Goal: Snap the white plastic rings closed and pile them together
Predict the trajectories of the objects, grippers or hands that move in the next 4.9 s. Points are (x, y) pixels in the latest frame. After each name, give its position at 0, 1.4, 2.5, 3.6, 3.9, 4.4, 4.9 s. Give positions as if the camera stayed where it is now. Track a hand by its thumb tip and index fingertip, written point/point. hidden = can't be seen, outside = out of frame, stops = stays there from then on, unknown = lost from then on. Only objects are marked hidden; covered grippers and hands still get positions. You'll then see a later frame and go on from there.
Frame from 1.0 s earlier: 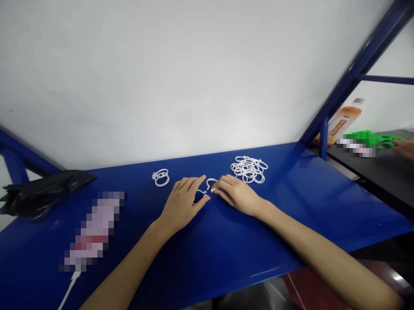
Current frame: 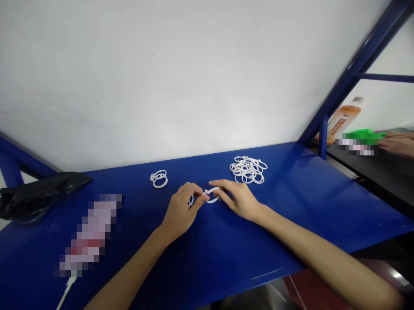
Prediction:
white plastic ring: hidden hidden (207, 202) (208, 198) (210, 196) (215, 188) (220, 188)
left hand: (206, 191)/(201, 199) (205, 199)/(205, 196) (211, 199)/(207, 196) (212, 202)/(211, 187) (214, 201)/(205, 184) (212, 200)/(204, 185) (209, 202)/(207, 180)
right hand: (216, 192)/(209, 187) (252, 160)/(251, 160) (215, 199)/(212, 197) (216, 195)/(211, 188) (213, 199)/(209, 192) (213, 193)/(216, 191) (213, 192)/(219, 191)

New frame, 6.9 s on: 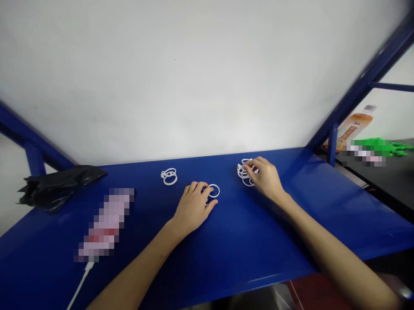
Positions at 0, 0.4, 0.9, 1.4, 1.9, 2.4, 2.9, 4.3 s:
white plastic ring: (213, 190) (216, 192) (217, 190) (225, 201) (225, 208) (230, 186) hidden hidden
left hand: (216, 199)/(216, 190) (215, 199)/(214, 198) (217, 196)/(215, 191) (221, 202)/(223, 197) (214, 194)/(214, 203) (217, 198)/(210, 187) (206, 202)/(213, 191) (215, 197)/(220, 193)
right hand: (245, 165)/(244, 168) (251, 160)/(250, 160) (229, 183)/(225, 178) (227, 193)/(222, 190) (223, 201)/(221, 205) (232, 181)/(225, 181) (253, 161)/(252, 160) (222, 198)/(221, 201)

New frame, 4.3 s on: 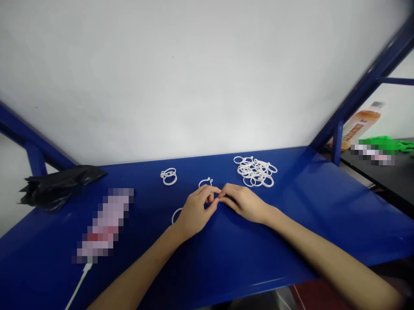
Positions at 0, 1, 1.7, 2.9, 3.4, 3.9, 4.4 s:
white plastic ring: hidden (223, 205) (224, 211) (260, 165) hidden hidden hidden
white plastic ring: (205, 185) hidden hidden (211, 191) (215, 203) (215, 196) (219, 206)
left hand: (215, 198)/(220, 194) (216, 199)/(218, 193) (218, 201)/(215, 207) (215, 201)/(218, 191) (215, 207)/(221, 200) (214, 191)/(208, 196) (218, 199)/(213, 200)
right hand: (222, 199)/(220, 201) (226, 199)/(225, 199) (222, 203)/(220, 209) (257, 162)/(256, 160) (223, 198)/(218, 192) (219, 205)/(215, 199) (222, 203)/(216, 201)

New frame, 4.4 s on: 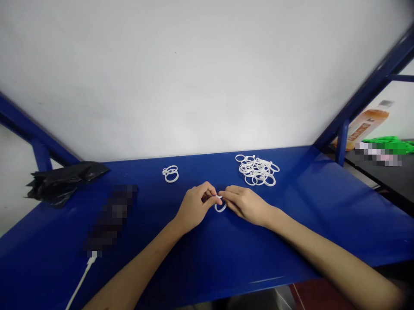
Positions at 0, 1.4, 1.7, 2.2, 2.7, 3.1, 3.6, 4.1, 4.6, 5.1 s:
white plastic ring: (220, 204) (263, 165) hidden hidden hidden hidden hidden hidden hidden hidden
white plastic ring: (171, 177) (171, 177) (171, 177) (189, 182) (218, 195) (220, 197) (221, 197) (220, 198) (224, 203) (221, 200)
white plastic ring: (171, 170) (171, 170) (171, 170) (189, 178) (214, 190) (215, 189) (218, 190) hidden hidden hidden
left hand: (219, 196)/(215, 197) (167, 169)/(152, 168) (169, 171)/(157, 166) (191, 182)/(192, 180) (218, 190)/(217, 198) (216, 189)/(217, 183) (217, 194)/(220, 188) (218, 195)/(222, 177) (220, 196)/(225, 186) (216, 192)/(219, 183)
right hand: (223, 201)/(218, 199) (263, 162)/(263, 163) (262, 162)/(262, 164) (241, 173)/(239, 163) (222, 199)/(222, 198) (224, 195)/(223, 191) (227, 193)/(220, 187) (227, 198)/(218, 191) (227, 198)/(218, 194) (224, 194)/(223, 193)

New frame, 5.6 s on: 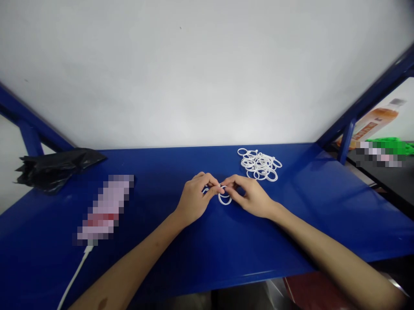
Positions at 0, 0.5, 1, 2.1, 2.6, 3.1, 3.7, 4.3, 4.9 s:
white plastic ring: (224, 197) (226, 204) (252, 160) hidden hidden hidden hidden hidden hidden
white plastic ring: hidden (221, 184) (227, 193) (225, 188) (229, 193) (226, 203) (251, 163) hidden hidden
white plastic ring: hidden hidden hidden hidden hidden hidden (203, 189) (217, 194) (216, 190)
left hand: (221, 183)/(218, 189) (225, 188)/(218, 198) (225, 200)/(225, 195) (227, 195)/(219, 195) (224, 187)/(222, 187) (221, 189)/(216, 197) (213, 191)/(205, 179) (220, 198)/(223, 192) (221, 189)/(222, 188)
right hand: (226, 189)/(222, 187) (227, 196)/(224, 200) (251, 162)/(247, 162) (227, 187)/(222, 179) (228, 185)/(226, 184) (226, 195)/(225, 200) (249, 162)/(247, 163) (249, 163)/(248, 159) (232, 184)/(226, 179)

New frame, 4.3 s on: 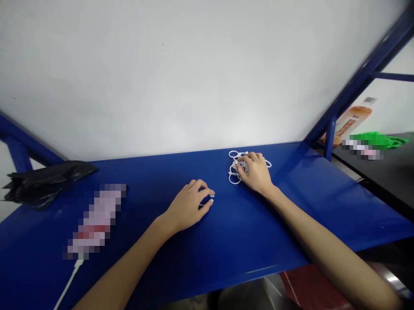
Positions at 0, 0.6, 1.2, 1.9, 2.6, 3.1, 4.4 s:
white plastic ring: (208, 197) (206, 193) (210, 198) (228, 173) (227, 164) (219, 164) hidden
pile of white plastic rings: (248, 167) (248, 167) (248, 167) (248, 167) (247, 165) (245, 166) (237, 169)
left hand: (211, 201)/(214, 195) (211, 192)/(212, 191) (212, 191)/(212, 197) (212, 189)/(211, 182) (216, 198)/(215, 190) stops
right hand: (238, 164)/(237, 161) (221, 186)/(215, 182) (210, 210)/(214, 195) (230, 169)/(231, 172) (238, 162)/(238, 160) (239, 160)/(245, 153) (230, 174)/(234, 159)

